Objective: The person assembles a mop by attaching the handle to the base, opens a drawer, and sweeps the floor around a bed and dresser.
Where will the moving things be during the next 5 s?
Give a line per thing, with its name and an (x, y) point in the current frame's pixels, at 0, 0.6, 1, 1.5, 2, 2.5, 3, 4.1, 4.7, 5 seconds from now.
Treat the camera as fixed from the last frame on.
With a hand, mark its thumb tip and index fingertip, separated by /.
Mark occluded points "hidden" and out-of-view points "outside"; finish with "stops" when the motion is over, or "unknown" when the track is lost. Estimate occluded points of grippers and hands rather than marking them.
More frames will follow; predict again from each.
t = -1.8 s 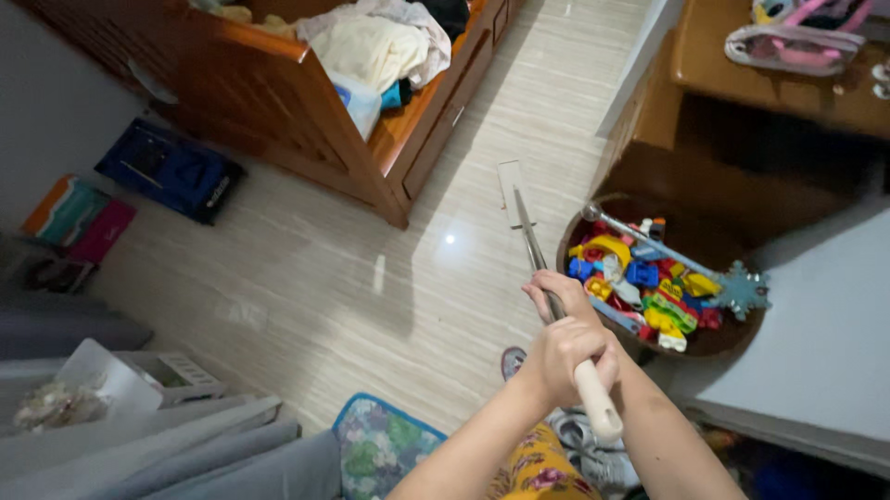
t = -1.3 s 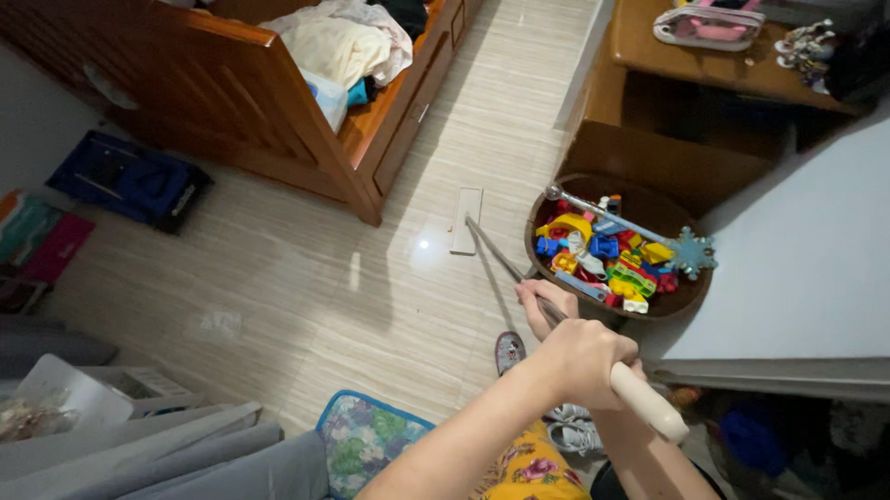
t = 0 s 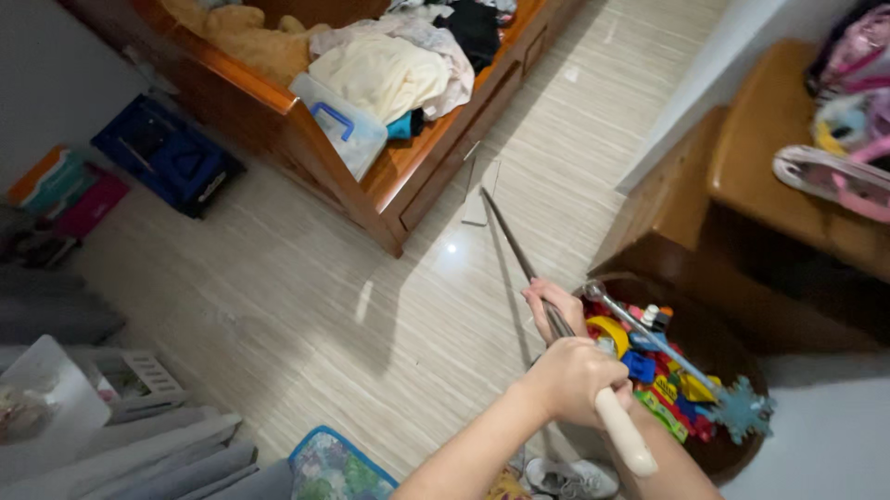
flat mop with metal pole and cream grip: (527, 267) (496, 225) (487, 248) (480, 332) (478, 466) (495, 481) (505, 423) (453, 330) (431, 407) (432, 445)
left hand: (623, 397)/(607, 393) (569, 323)/(556, 312) (557, 327)/(545, 330) (560, 428)/(539, 442) outside outside outside (503, 413)/(496, 438) outside outside
right hand: (527, 292)/(529, 290) (496, 267)/(497, 261) (488, 289)/(491, 283) (481, 374)/(490, 365) outside/(493, 491) (505, 489)/(517, 489) (529, 428)/(523, 446) (455, 372)/(465, 365) (437, 436)/(453, 430) (440, 473)/(452, 467)

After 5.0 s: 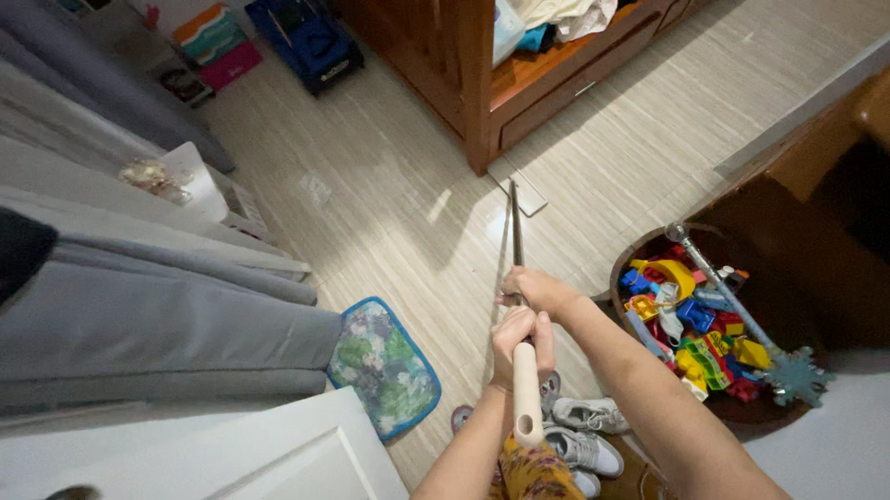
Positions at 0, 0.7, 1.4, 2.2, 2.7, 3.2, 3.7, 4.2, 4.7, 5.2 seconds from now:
flat mop with metal pole and cream grip: (517, 256) (524, 294) (511, 303) (491, 269) (468, 256) (476, 298) (489, 300) (496, 266) (487, 235) (474, 195)
left hand: (541, 314)/(532, 340) (586, 398)/(562, 398) (595, 443)/(596, 423) (583, 405)/(575, 389) (558, 315)/(530, 329) (548, 356)/(535, 369) (587, 364)/(571, 378) (589, 329)/(572, 342) (567, 298)/(554, 310) (530, 243)/(515, 253)
right hand: (502, 303)/(513, 302) (509, 327)/(522, 323) (516, 345)/(514, 340) (497, 304)/(506, 292) (573, 306)/(514, 296) (483, 330)/(486, 319) (501, 342)/(503, 321) (506, 308)/(500, 291) (500, 280)/(491, 274) (481, 243)/(474, 239)

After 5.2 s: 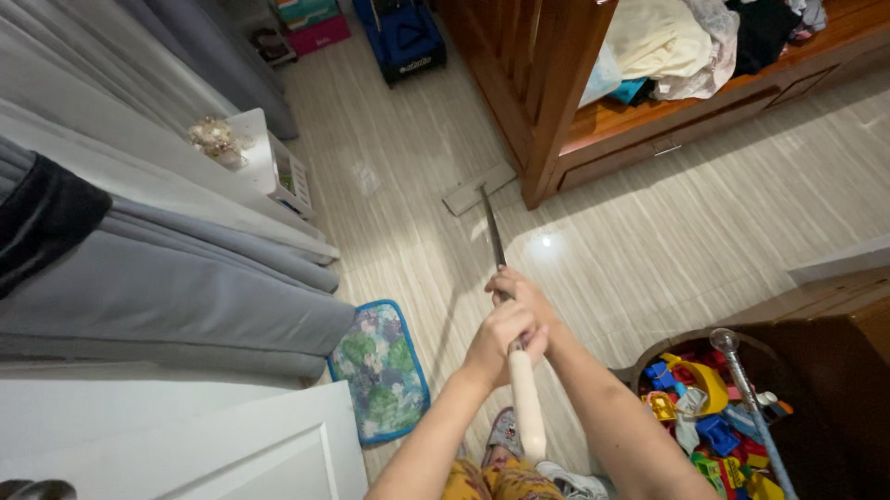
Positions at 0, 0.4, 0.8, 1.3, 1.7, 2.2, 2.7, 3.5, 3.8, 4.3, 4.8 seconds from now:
flat mop with metal pole and cream grip: (499, 257) (506, 264) (498, 259) (476, 251) (484, 204) (511, 150) (501, 103) (495, 159) (491, 205) (497, 240) (501, 210)
left hand: (542, 333)/(525, 340) (545, 337)/(525, 341) (544, 339)/(517, 340) (521, 333)/(493, 337) (524, 280)/(500, 288) (553, 203)/(532, 216) (521, 128)/(516, 149) (497, 188)/(505, 198) (500, 239)/(506, 254) (538, 279)/(526, 300) (558, 268)/(537, 285)
right hand: (496, 298)/(490, 292) (494, 295)/(494, 294) (484, 299)/(492, 286) (473, 278)/(471, 281) (473, 244)/(474, 243) (501, 203)/(505, 203) (494, 172)/(498, 170) (495, 226)/(497, 218) (495, 272)/(497, 263) (479, 273)/(499, 280) (495, 246)/(506, 250)

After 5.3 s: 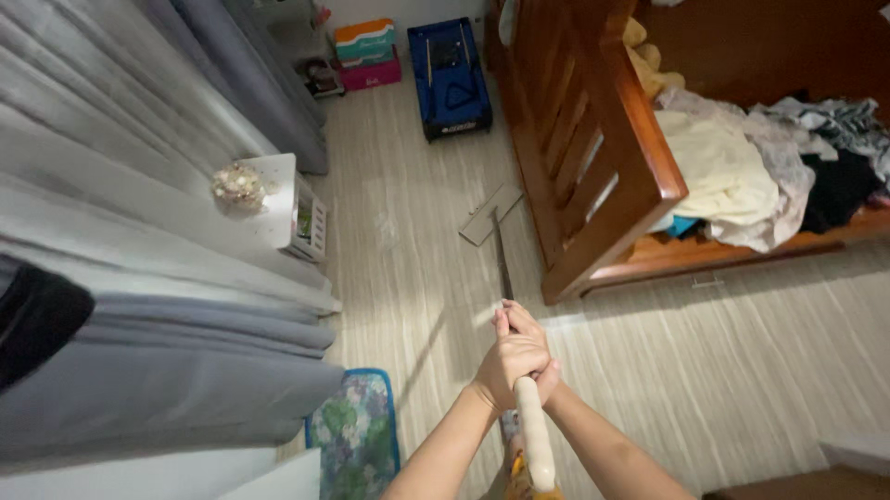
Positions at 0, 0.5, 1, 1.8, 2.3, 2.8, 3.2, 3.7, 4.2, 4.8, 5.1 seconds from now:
flat mop with metal pole and cream grip: (508, 289) (512, 199) (493, 188) (472, 290) (469, 362) (465, 362) (465, 307) (475, 218) (471, 159) (471, 156) (457, 151)
left hand: (553, 370)/(533, 379) (548, 250)/(530, 266) (504, 214)/(504, 228) (485, 330)/(486, 350) (503, 427)/(494, 454) (507, 442)/(491, 461) (504, 386)/(486, 397) (522, 278)/(502, 290) (518, 198)/(495, 204) (523, 207)/(495, 214) (495, 188)/(479, 202)
right hand: (499, 327)/(503, 325) (503, 237)/(508, 237) (478, 230)/(483, 232) (463, 334)/(474, 332) (461, 397)/(476, 391) (454, 392)/(471, 395) (456, 337)/(468, 341) (469, 248)/(480, 251) (464, 207)/(478, 208) (481, 197)/(478, 193) (451, 185)/(463, 192)

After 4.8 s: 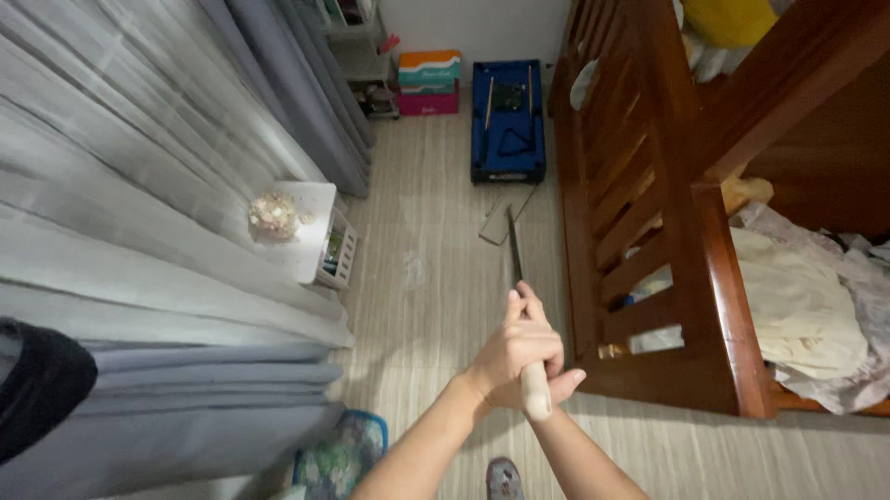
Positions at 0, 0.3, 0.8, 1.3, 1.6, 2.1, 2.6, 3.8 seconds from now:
flat mop with metal pole and cream grip: (517, 272) (504, 266) (514, 280) (512, 303) (509, 338) (491, 427) outside (489, 417)
left hand: (572, 375)/(538, 375) (542, 336)/(520, 350) (548, 374)/(533, 374) (549, 397)/(535, 405) (547, 442)/(530, 451) outside outside outside
right hand: (518, 304)/(514, 297) (489, 292)/(500, 300) (501, 332)/(507, 327) (502, 357)/(503, 349) (497, 391)/(502, 386) (482, 472)/(490, 465) outside (495, 436)/(501, 425)

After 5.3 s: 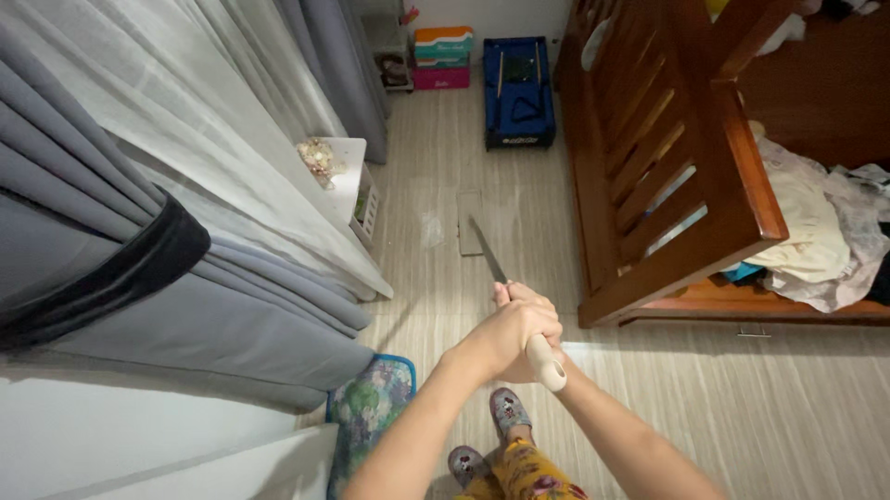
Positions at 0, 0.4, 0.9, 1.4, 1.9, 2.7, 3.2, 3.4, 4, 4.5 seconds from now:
flat mop with metal pole and cream grip: (498, 274) (475, 268) (458, 222) (455, 158) (451, 130) (463, 132) (460, 147) (451, 143) (450, 111) (459, 80)
left hand: (552, 356)/(545, 351) (519, 348)/(503, 346) (498, 294)/(484, 295) (488, 222)/(476, 221) (485, 189)/(471, 186) (495, 178)/(485, 179) (483, 207)/(473, 203) (473, 198)/(455, 198) (470, 160)/(454, 162) (482, 114)/(468, 117)
right hand: (499, 286)/(515, 310) (476, 284)/(480, 303) (458, 242)/(459, 247) (455, 183)/(457, 191) (450, 157)/(455, 162) (474, 186)/(474, 180) (463, 193)/(457, 179) (450, 186)/(448, 175) (447, 151)/(445, 140) (461, 119)/(457, 113)

